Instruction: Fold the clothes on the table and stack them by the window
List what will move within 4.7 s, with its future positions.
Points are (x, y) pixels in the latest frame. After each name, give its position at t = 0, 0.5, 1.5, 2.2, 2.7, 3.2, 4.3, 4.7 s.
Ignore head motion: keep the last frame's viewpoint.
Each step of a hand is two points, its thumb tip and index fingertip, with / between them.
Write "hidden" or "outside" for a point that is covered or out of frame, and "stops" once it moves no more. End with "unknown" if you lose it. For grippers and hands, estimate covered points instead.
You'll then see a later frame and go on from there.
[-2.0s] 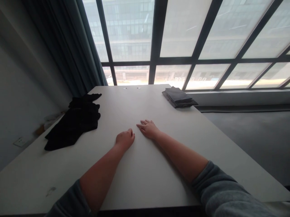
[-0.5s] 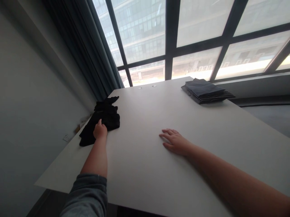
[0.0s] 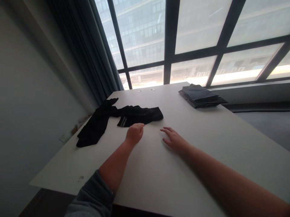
black polo shirt with striped sleeve: (137, 114) (139, 115) (149, 131) (166, 150) (165, 153) (163, 155) (162, 155) (161, 163)
left hand: (142, 128)/(143, 125) (130, 125)/(131, 125) (131, 131)/(129, 127) (146, 138)/(145, 136) (149, 130)/(152, 134) (149, 132)/(153, 134) (145, 134)/(145, 127) (145, 136)/(142, 136)
right hand: (163, 139)/(159, 131) (162, 142)/(158, 136) (171, 150)/(163, 138) (180, 131)/(180, 126) (176, 135)/(172, 129) (175, 134)/(169, 130) (173, 134)/(172, 126) (173, 140)/(176, 141)

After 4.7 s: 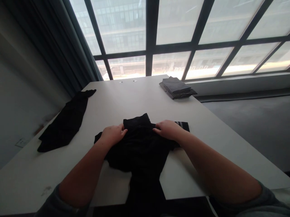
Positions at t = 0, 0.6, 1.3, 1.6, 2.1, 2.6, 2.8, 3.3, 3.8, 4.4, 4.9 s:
left hand: (126, 129)/(123, 129) (135, 126)/(135, 120) (140, 131)/(140, 130) (143, 134)/(141, 136) (145, 139)/(143, 141) (134, 126)/(133, 118) (131, 124)/(131, 118) (126, 117)/(126, 120) (133, 125)/(131, 120) (126, 124)/(129, 122) (128, 123)/(127, 122)
right hand: (153, 130)/(156, 131) (145, 122)/(141, 117) (145, 124)/(143, 126) (147, 125)/(143, 124) (144, 125)/(146, 122) (144, 124)/(146, 123) (145, 124)/(146, 123) (147, 119)/(149, 118) (149, 123)/(145, 122) (147, 123)/(144, 113) (151, 118)/(147, 114)

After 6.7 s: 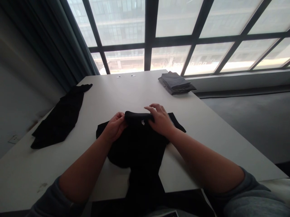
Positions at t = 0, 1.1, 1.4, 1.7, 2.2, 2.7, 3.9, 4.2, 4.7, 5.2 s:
left hand: (126, 116)/(123, 117) (137, 124)/(136, 124) (140, 127)/(138, 125) (141, 132)/(137, 124) (138, 130)/(136, 124) (140, 128)/(140, 129) (137, 130)/(135, 135) (138, 127)/(134, 136) (125, 119)/(124, 128) (121, 116)/(121, 125)
right hand: (151, 119)/(144, 108) (153, 113)/(148, 111) (146, 119)/(139, 116) (151, 114)/(146, 114) (149, 119)/(142, 115) (140, 125)/(145, 127) (140, 125)/(140, 125) (143, 121)/(142, 122) (142, 129)/(139, 127) (148, 122)/(139, 118)

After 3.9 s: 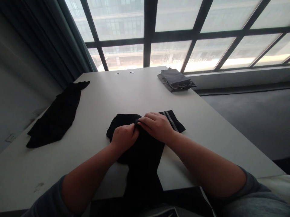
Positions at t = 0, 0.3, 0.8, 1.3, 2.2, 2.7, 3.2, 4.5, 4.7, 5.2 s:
left hand: (136, 128)/(133, 133) (136, 126)/(133, 134) (123, 117)/(122, 126) (119, 114)/(119, 123) (134, 125)/(135, 124) (135, 126)/(135, 125) (132, 123)/(134, 122) (135, 124)/(135, 126) stops
right hand: (138, 123)/(139, 123) (141, 119)/(141, 120) (141, 127)/(137, 126) (147, 121)/(138, 116) (153, 114)/(149, 114) (138, 126)/(136, 124) (144, 120)/(141, 121) (138, 127)/(140, 126) (140, 124)/(141, 126) (139, 124)/(144, 128)

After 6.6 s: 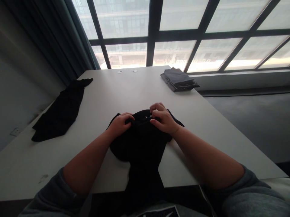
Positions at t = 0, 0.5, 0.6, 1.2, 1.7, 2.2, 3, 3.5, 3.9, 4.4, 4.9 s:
black polo shirt with striped sleeve: (142, 146) (141, 144) (141, 144) (141, 145) (141, 144) (142, 144) (141, 143) (142, 141) (139, 130) stops
left hand: (130, 122)/(134, 121) (124, 110)/(121, 107) (127, 113)/(123, 105) (131, 126)/(133, 114) (124, 115)/(122, 113) (128, 120)/(127, 119) (126, 113)/(122, 105) (122, 107)/(121, 105) (122, 85)/(120, 84) (125, 93)/(122, 93) (126, 94)/(125, 93)
right hand: (149, 120)/(156, 121) (151, 110)/(154, 107) (152, 109)/(153, 101) (153, 119)/(145, 117) (151, 113)/(154, 106) (149, 113)/(150, 110) (151, 108)/(150, 109) (153, 103)/(153, 105) (145, 85)/(145, 85) (141, 92)/(144, 90) (140, 92)/(139, 91)

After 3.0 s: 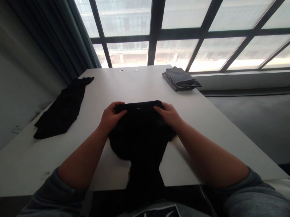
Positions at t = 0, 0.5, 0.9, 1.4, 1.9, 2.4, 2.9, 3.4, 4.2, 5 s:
black polo shirt with striped sleeve: (143, 142) (143, 140) (140, 130) (141, 131) (139, 130) stops
left hand: (127, 112)/(123, 103) (124, 106)/(123, 104) (124, 84)/(122, 83) (126, 92)/(123, 92) (127, 93)/(127, 92) (111, 110)/(108, 106) (105, 108)/(106, 105) (103, 107)/(104, 105) (128, 96)/(125, 92) (120, 94)/(116, 91)
right hand: (153, 107)/(152, 108) (155, 102)/(154, 104) (147, 84)/(147, 84) (143, 91)/(145, 89) (141, 91)/(140, 90) (158, 111)/(159, 104) (163, 107)/(161, 101) (168, 103)/(166, 99) (140, 97)/(140, 92) (145, 93)/(148, 89)

